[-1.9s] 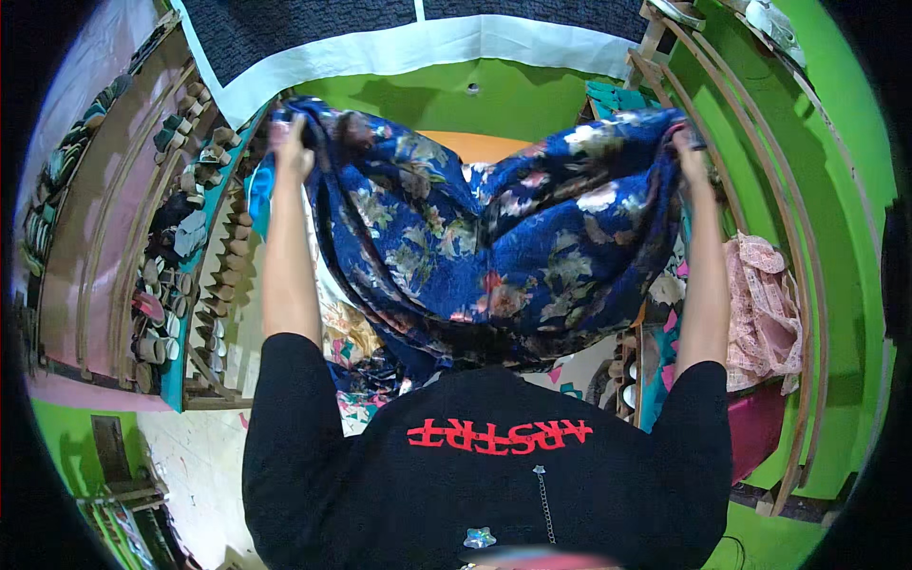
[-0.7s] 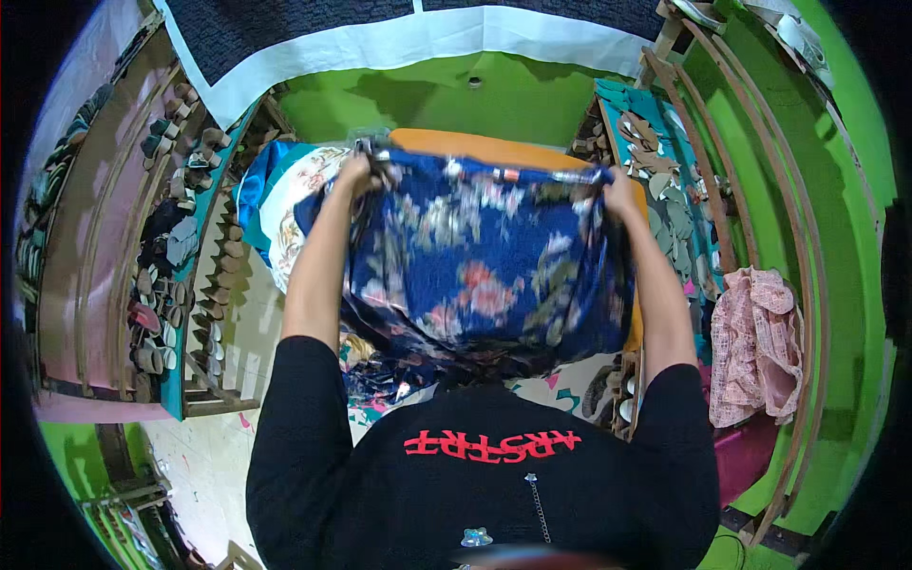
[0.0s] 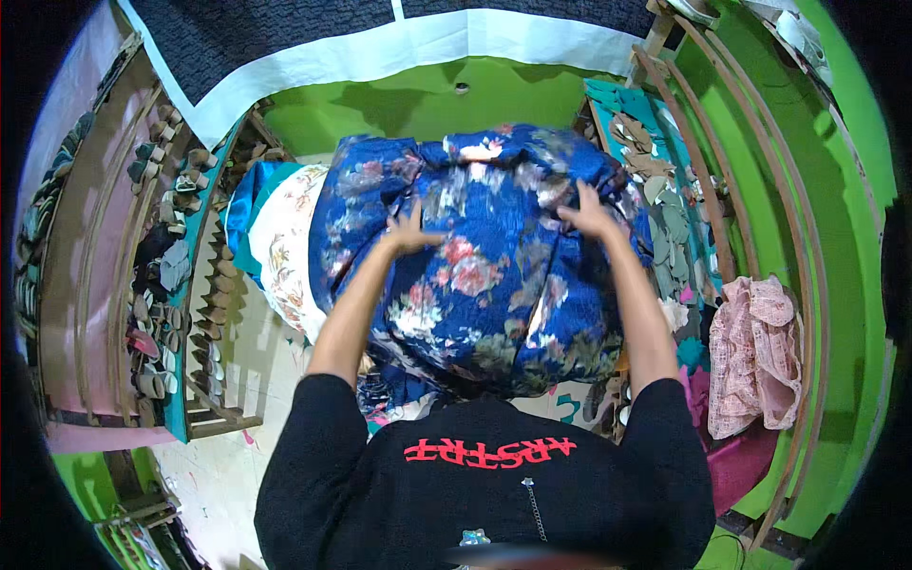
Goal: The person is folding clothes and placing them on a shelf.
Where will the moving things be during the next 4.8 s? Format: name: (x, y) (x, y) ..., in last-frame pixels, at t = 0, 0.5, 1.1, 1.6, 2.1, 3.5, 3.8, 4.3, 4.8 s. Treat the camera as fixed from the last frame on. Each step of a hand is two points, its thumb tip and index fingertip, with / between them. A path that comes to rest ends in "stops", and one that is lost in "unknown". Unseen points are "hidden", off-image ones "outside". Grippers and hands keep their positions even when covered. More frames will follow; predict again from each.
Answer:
navy blue floral fabric: (482, 256) (484, 259) (480, 267) (467, 269) (461, 272) (441, 294) (427, 295) (420, 298) (412, 293)
left hand: (443, 237)/(414, 194) (422, 262)/(420, 248) (527, 275)/(521, 265) (492, 259)/(469, 252) (491, 289)/(495, 295) (432, 248)/(440, 247) (492, 304)/(491, 283) (464, 333)/(464, 324) (374, 336)/(383, 342)
right hand: (559, 211)/(587, 176) (607, 290)/(641, 290) (528, 322)/(529, 305) (569, 315)/(572, 313) (510, 340)/(514, 338) (545, 310)/(558, 304) (487, 304)/(498, 297) (499, 272)/(501, 267) (486, 311)/(500, 239)

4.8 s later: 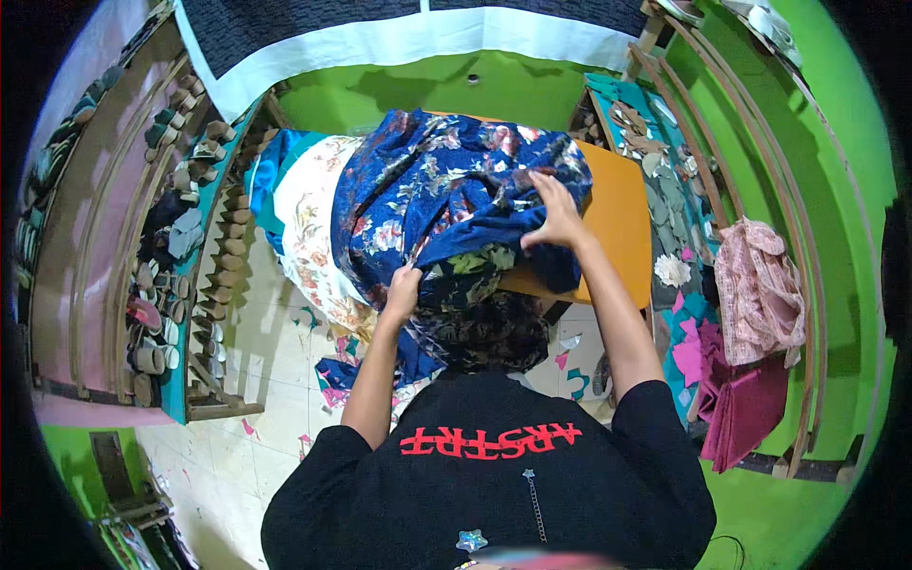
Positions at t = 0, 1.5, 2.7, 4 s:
navy blue floral fabric: (456, 225) (487, 228) (519, 185) (497, 215)
left hand: (416, 270)/(423, 278) (411, 236)/(396, 222) (402, 107)/(397, 98) (384, 296)/(350, 273)
right hand: (523, 241)/(535, 177) (696, 88)/(690, 82) (630, 133)/(644, 123) (571, 307)/(621, 290)

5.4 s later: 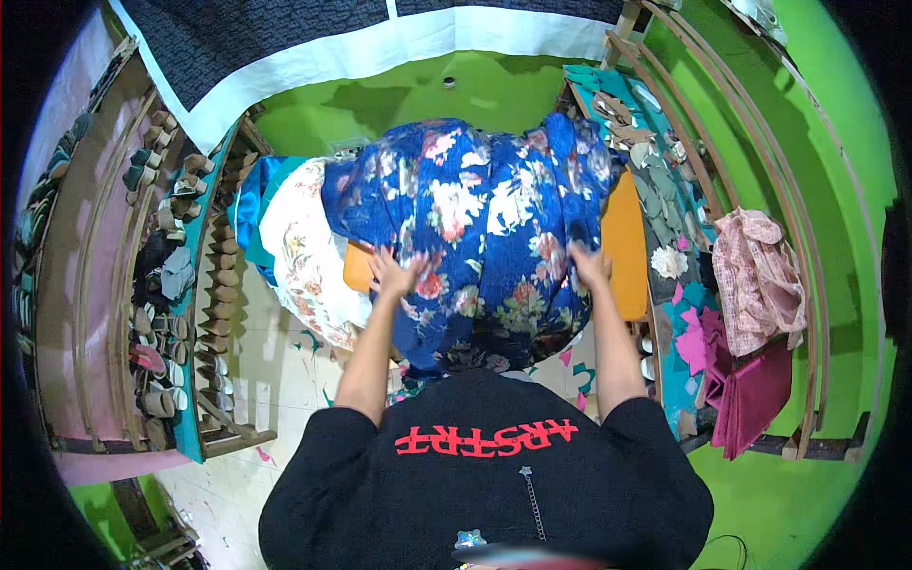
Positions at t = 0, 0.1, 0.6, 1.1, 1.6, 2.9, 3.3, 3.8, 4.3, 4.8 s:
navy blue floral fabric: (477, 239) (477, 237) (478, 244) (486, 255) (481, 245) (486, 239) (489, 201) (473, 237) (475, 219) (463, 231)
left hand: (415, 256)/(378, 249) (413, 281)/(375, 269) (433, 329)/(419, 326) (331, 192)/(368, 188) (407, 242)/(407, 248) (436, 286)/(435, 287) (308, 137)/(349, 120) (384, 237)/(397, 232) (404, 258)/(410, 261) (317, 219)/(322, 219)
right hand: (569, 247)/(606, 243) (566, 277)/(602, 275) (553, 325)/(568, 335) (659, 236)/(641, 234) (575, 290)/(574, 289) (544, 294)/(554, 297) (628, 177)/(599, 165) (567, 257)/(563, 254) (504, 295)/(520, 283) (627, 249)/(615, 257)

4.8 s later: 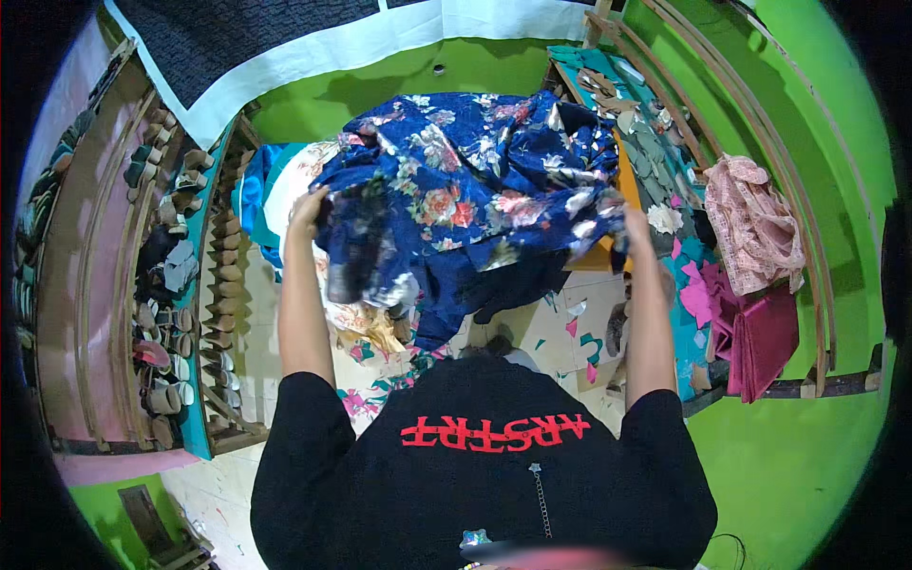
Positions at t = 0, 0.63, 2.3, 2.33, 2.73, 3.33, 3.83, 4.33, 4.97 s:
navy blue floral fabric: (470, 199) (484, 194) (502, 250) (504, 250) (493, 221) (496, 216) (479, 208) (475, 212) (483, 211)
left hand: (332, 183)/(336, 185) (376, 290)/(365, 285) (360, 342)/(385, 319) (335, 339)/(369, 311) (443, 360)/(434, 364) (405, 325)/(394, 318) (490, 316)/(476, 287) (477, 334)/(466, 320) (456, 365)/(448, 357)
right hand: (627, 204)/(617, 213) (565, 294)/(564, 296) (669, 304)/(643, 295) (682, 304)/(651, 288) (593, 323)/(593, 324) (601, 291)/(632, 255) (497, 320)/(490, 287) (523, 251)/(519, 235) (567, 235)/(570, 220)

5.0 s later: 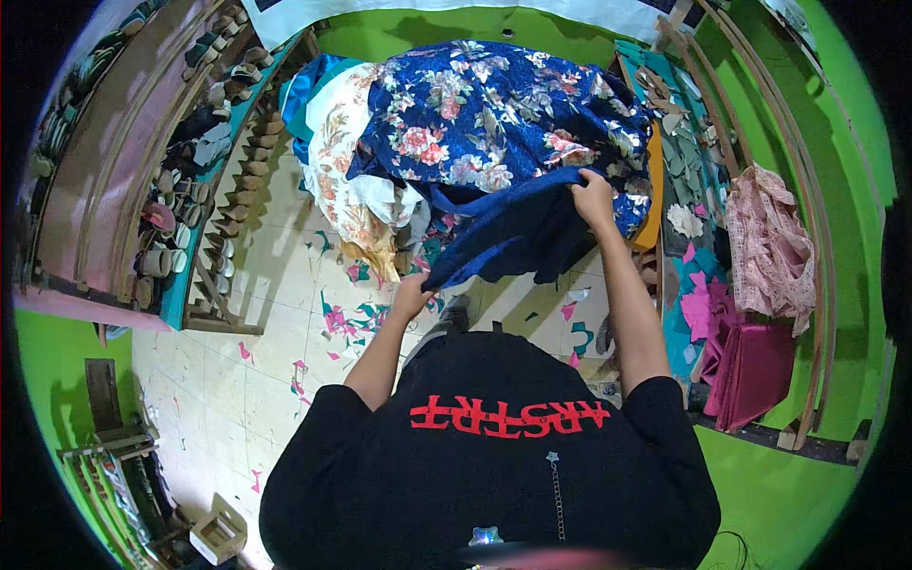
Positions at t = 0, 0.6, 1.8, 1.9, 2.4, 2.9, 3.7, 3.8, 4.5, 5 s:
navy blue floral fabric: (502, 154) (506, 159) (519, 151) (515, 146) (537, 143) (540, 140) (545, 144) (542, 146) (551, 143) (541, 145)
left hand: (435, 291)/(430, 281) (417, 232)/(409, 235) (515, 223)/(498, 222) (507, 239)/(493, 216) (612, 237)/(617, 225) (628, 221)/(624, 211) (626, 227)/(618, 236) (625, 238)/(625, 238) (630, 246)/(632, 238) (622, 262)/(622, 254)
right hand: (573, 184)/(581, 173) (553, 258)/(587, 207) (572, 294)/(578, 291) (586, 301)/(600, 300) (618, 284)/(615, 284) (641, 289)/(646, 291) (622, 257)/(616, 259) (618, 256)/(615, 257) (647, 252)/(642, 248) (645, 246)/(636, 245)

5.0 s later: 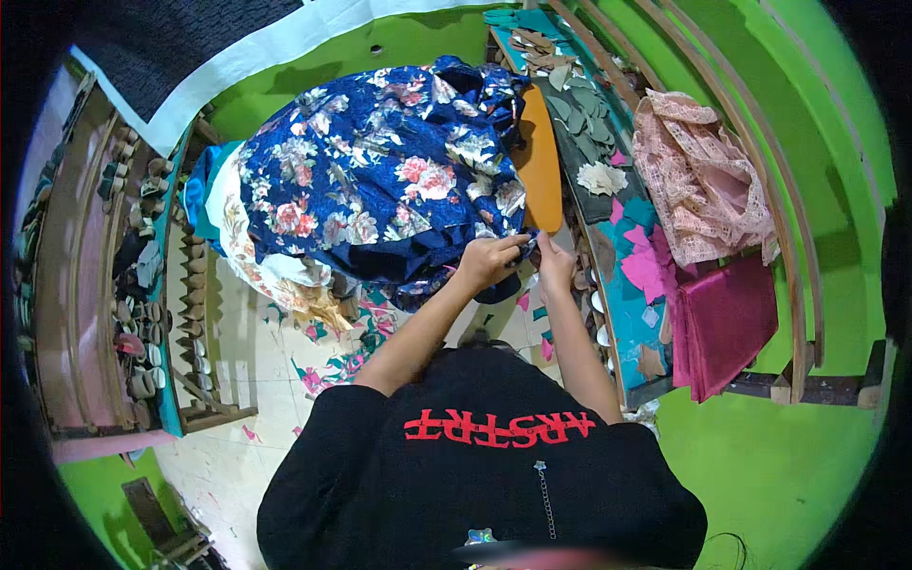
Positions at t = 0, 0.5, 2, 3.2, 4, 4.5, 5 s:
navy blue floral fabric: (388, 178) (376, 181) (323, 180) (301, 184) (298, 189) (315, 188) (285, 200)
left hand: (516, 263)/(511, 257) (355, 292)/(339, 283) (290, 273)/(302, 267) (277, 257)/(283, 253) (256, 260)/(267, 257) (253, 304)/(252, 300) (195, 294)/(190, 287)
right hand: (541, 235)/(532, 236) (503, 212)/(507, 208) (311, 204)/(310, 198) (298, 242)/(296, 240) (275, 286)/(277, 284) (284, 249)/(279, 245) (290, 226)/(290, 220)

